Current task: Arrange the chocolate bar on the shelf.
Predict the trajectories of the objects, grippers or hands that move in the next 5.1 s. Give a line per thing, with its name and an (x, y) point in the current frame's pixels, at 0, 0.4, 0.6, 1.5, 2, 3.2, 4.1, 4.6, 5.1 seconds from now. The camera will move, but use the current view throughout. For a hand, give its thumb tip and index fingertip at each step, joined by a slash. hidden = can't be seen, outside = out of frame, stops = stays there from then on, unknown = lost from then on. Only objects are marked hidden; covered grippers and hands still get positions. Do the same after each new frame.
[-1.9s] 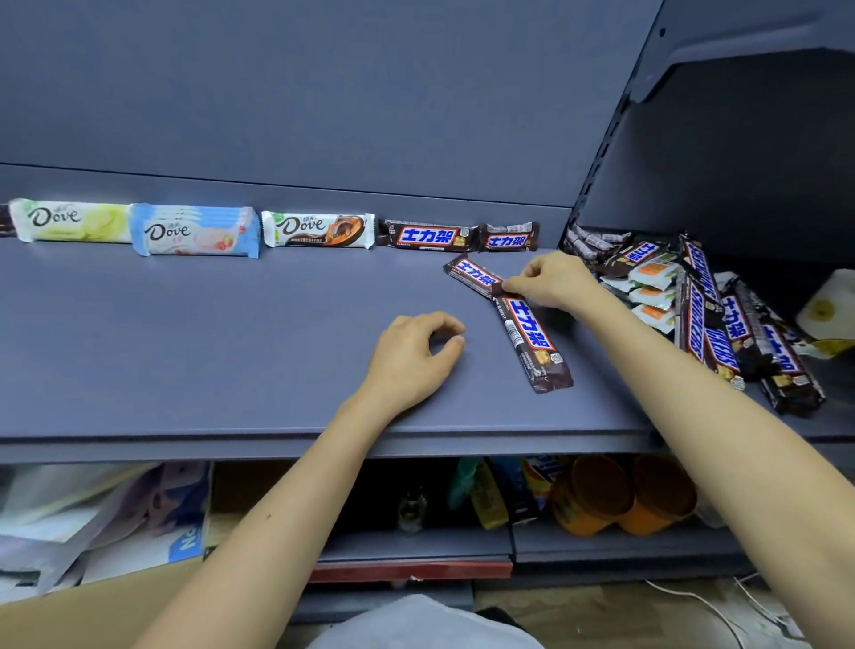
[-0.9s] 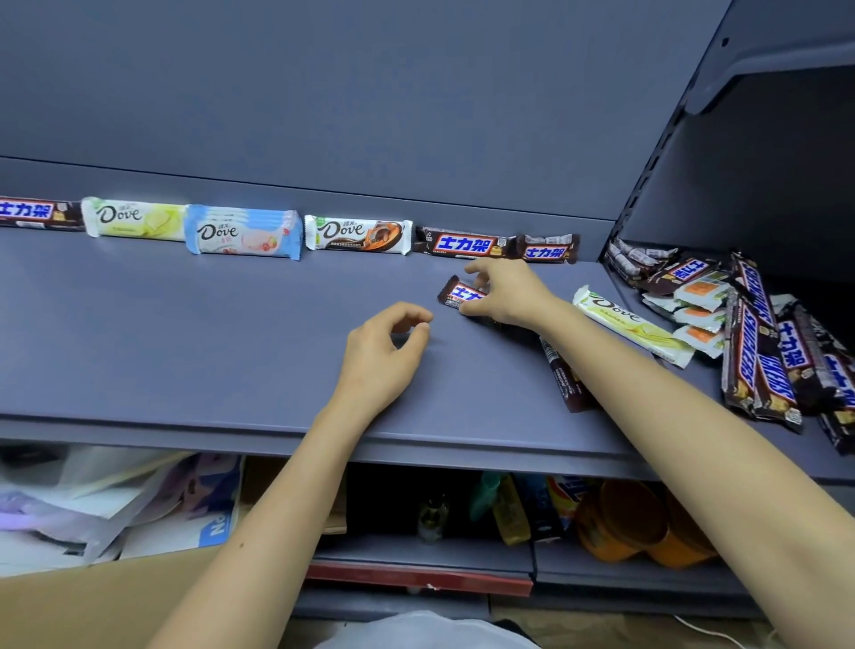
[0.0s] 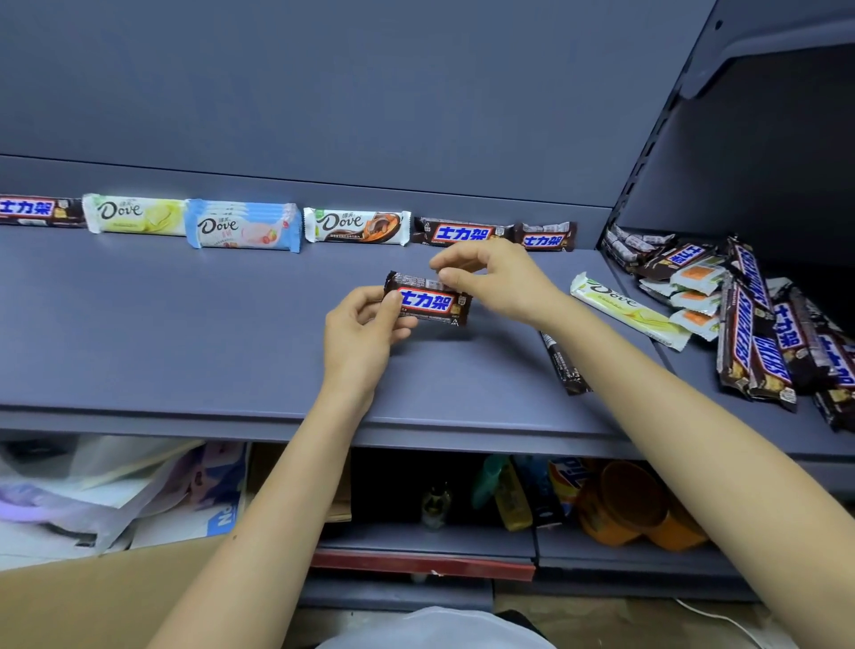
small Snickers bar: (427, 300) (458, 281) (506, 258) (536, 242) (543, 245) stops
Snickers bar with Chinese label: (566, 368) (566, 368) (566, 368) (566, 368) (569, 323) (272, 258) (326, 222) (398, 235) (412, 228)
left hand: (393, 291)/(399, 290) (419, 312)/(418, 290) (433, 328)/(440, 320) (433, 325)/(446, 332) (442, 326)/(453, 331) (289, 285)/(283, 294) (320, 303)/(330, 305) (352, 311)/(363, 315) (353, 316)/(365, 320)
right hand: (441, 269)/(428, 264) (463, 271)/(456, 269) (510, 247)/(503, 243) (551, 237)/(546, 217) (524, 328)/(550, 281) (341, 272)/(336, 269) (389, 231)/(383, 225) (431, 243)/(427, 235) (446, 231)/(441, 223)

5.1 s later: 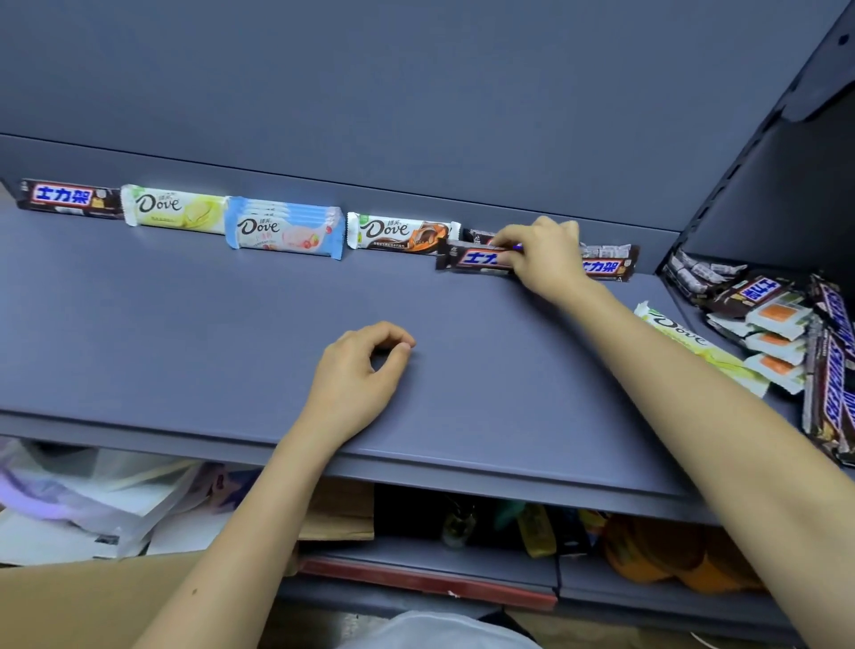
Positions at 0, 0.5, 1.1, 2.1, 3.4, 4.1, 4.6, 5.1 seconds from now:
Snickers bar with Chinese label: (492, 260) (506, 254) (503, 253) hidden (509, 255) stops
Snickers bar with Chinese label: (68, 198) (68, 198) (68, 198) (68, 198) (6, 199) (48, 220) (86, 266) (318, 283)
left hand: (404, 340)/(416, 345) (403, 340)/(415, 345) (404, 334)/(417, 340) outside outside outside (63, 286)/(54, 246) (315, 282)/(319, 278)
right hand: (499, 247)/(493, 238) (522, 245)/(516, 240) (505, 259)/(501, 233) (69, 237)/(75, 220) (45, 225)/(39, 233) (86, 245)/(99, 243) (153, 266)/(146, 258) (442, 263)/(446, 258)

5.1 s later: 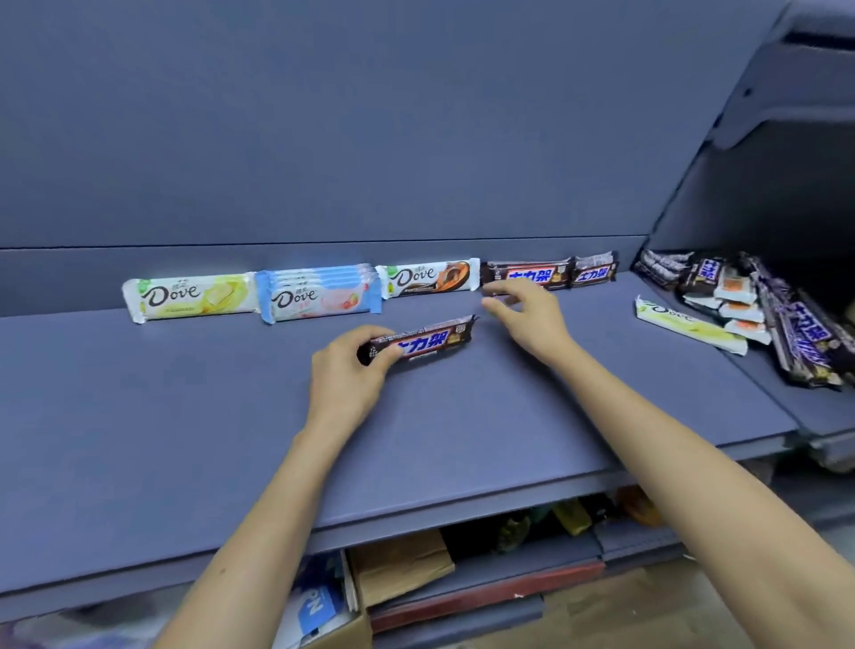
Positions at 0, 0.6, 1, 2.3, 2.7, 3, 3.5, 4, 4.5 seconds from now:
Snickers bar with Chinese label: (418, 344) (490, 306) (532, 292) (529, 285) stops
yellow-green Dove bar: (689, 327) (689, 327) (689, 327) (644, 317) (568, 313) (487, 304) (424, 317) (299, 337) (183, 305)
left hand: (398, 343)/(398, 338) (477, 302)/(478, 291) (519, 290)/(512, 282) (618, 311)/(608, 300) (565, 311)/(543, 288) (447, 349)/(435, 335) (412, 377)/(419, 367) (245, 423)/(259, 410) (105, 435)/(105, 422)
right hand: (487, 299)/(483, 293) (547, 266)/(531, 259) (593, 276)/(573, 270) (655, 322)/(659, 305) (581, 318)/(578, 306) (490, 285)/(493, 275) (423, 293)/(421, 291) (277, 318)/(278, 308) (144, 303)/(136, 297)

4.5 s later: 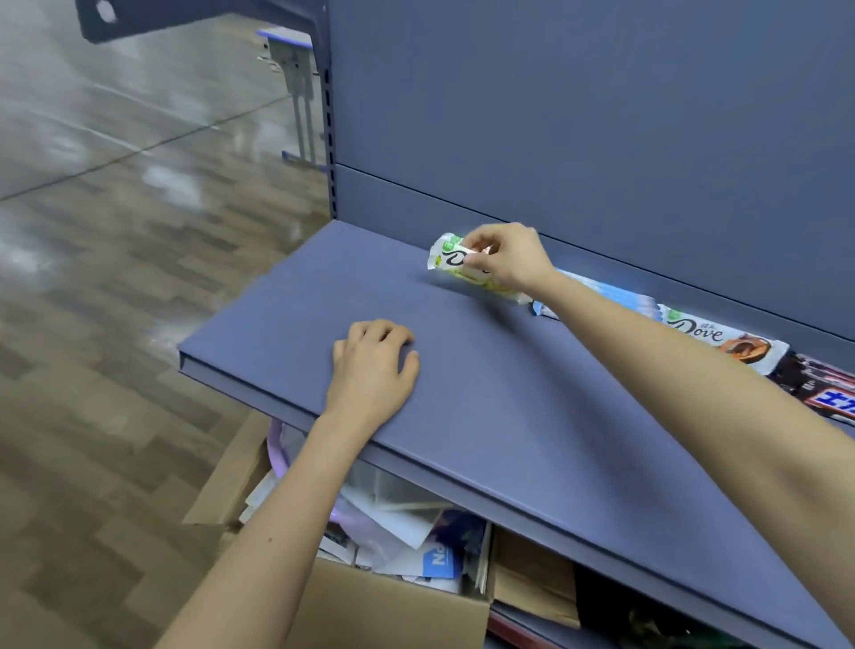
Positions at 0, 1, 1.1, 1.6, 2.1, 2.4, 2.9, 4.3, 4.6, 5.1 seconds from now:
yellow-green Dove bar: (474, 268) (482, 265) (480, 265) (495, 271) stops
left hand: (410, 347)/(407, 337) (417, 353)/(417, 342) (417, 353)/(417, 342) (519, 369)/(521, 359) outside outside outside outside outside outside
right hand: (465, 258)/(461, 251) (482, 274)/(480, 248) (482, 273)/(478, 246) (543, 320)/(541, 309) outside outside outside outside outside outside

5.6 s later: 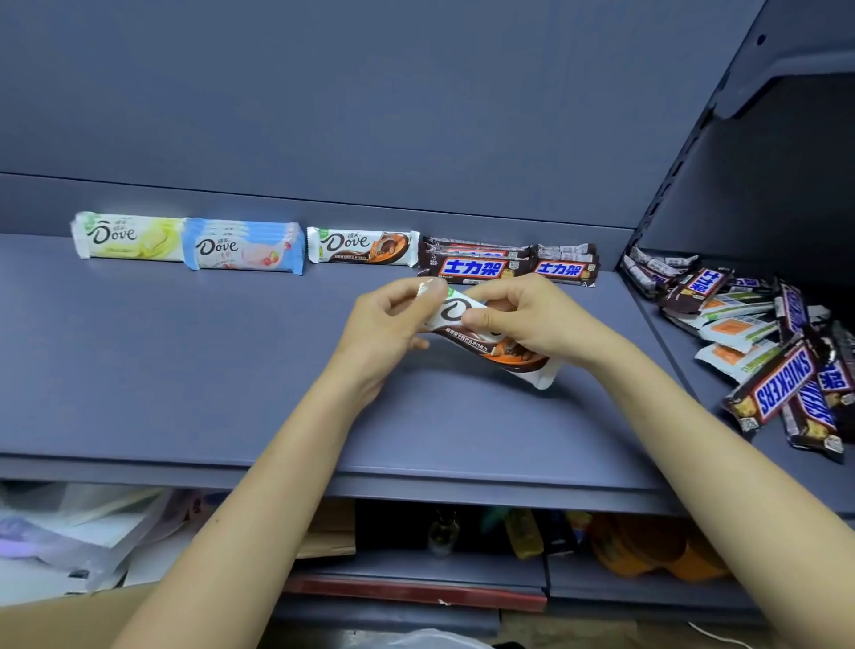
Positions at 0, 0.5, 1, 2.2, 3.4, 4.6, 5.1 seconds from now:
white and brown Dove bar: (486, 335) (385, 314) (364, 258) (356, 250) stops
white and brown Dove bar: (736, 331) (736, 331) (736, 331) (736, 331) hidden (543, 295) (502, 306)
left hand: (442, 282)/(451, 284) (344, 305)/(345, 292) (279, 333)/(294, 321) (322, 328)/(328, 321) (585, 387)/(592, 384) (530, 313)/(523, 286) (462, 318)/(438, 274)
right hand: (458, 317)/(445, 310) (402, 298)/(395, 304) (370, 249)/(365, 254) (373, 253)/(368, 247) (692, 315)/(683, 324) (523, 269)/(530, 239) (534, 301)/(532, 261)

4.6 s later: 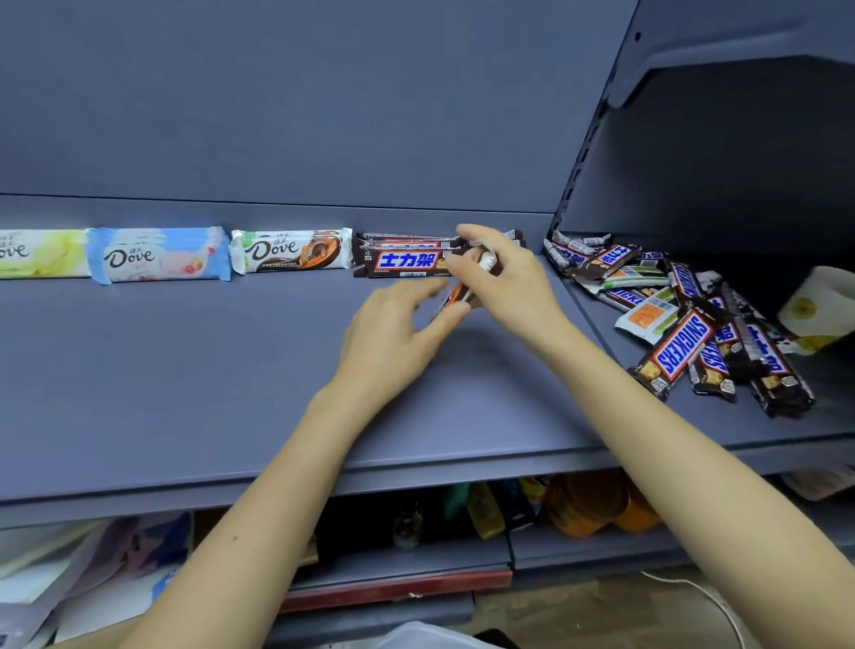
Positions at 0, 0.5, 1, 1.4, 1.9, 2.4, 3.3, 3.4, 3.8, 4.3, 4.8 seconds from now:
white and brown Dove bar: (470, 278) (433, 293) (422, 312) (362, 295) (294, 267) (278, 252) (294, 257) stops
Snickers bar with English label: (628, 297) (628, 297) (628, 297) (628, 297) (628, 297) (628, 297) (628, 297) (628, 297) (628, 297) (583, 282) (525, 263)
left hand: (458, 296)/(452, 272) (397, 308)/(370, 267) (387, 314)/(380, 268) (316, 307)/(293, 270) (295, 329)/(301, 314) (295, 331)/(307, 321) (348, 313)/(359, 306) (392, 310)/(404, 303) (522, 326)/(533, 325) (485, 324)/(499, 327) (469, 307)/(475, 287)
right hand: (450, 255)/(454, 226) (464, 285)/(458, 247) (425, 289)/(416, 291) (358, 278)/(351, 278) (288, 253)/(286, 255) (275, 240)/(277, 240) (357, 276)/(345, 272) (396, 282)/(387, 280) (550, 293)/(547, 275) (579, 265)/(579, 264) (572, 195)/(554, 208)

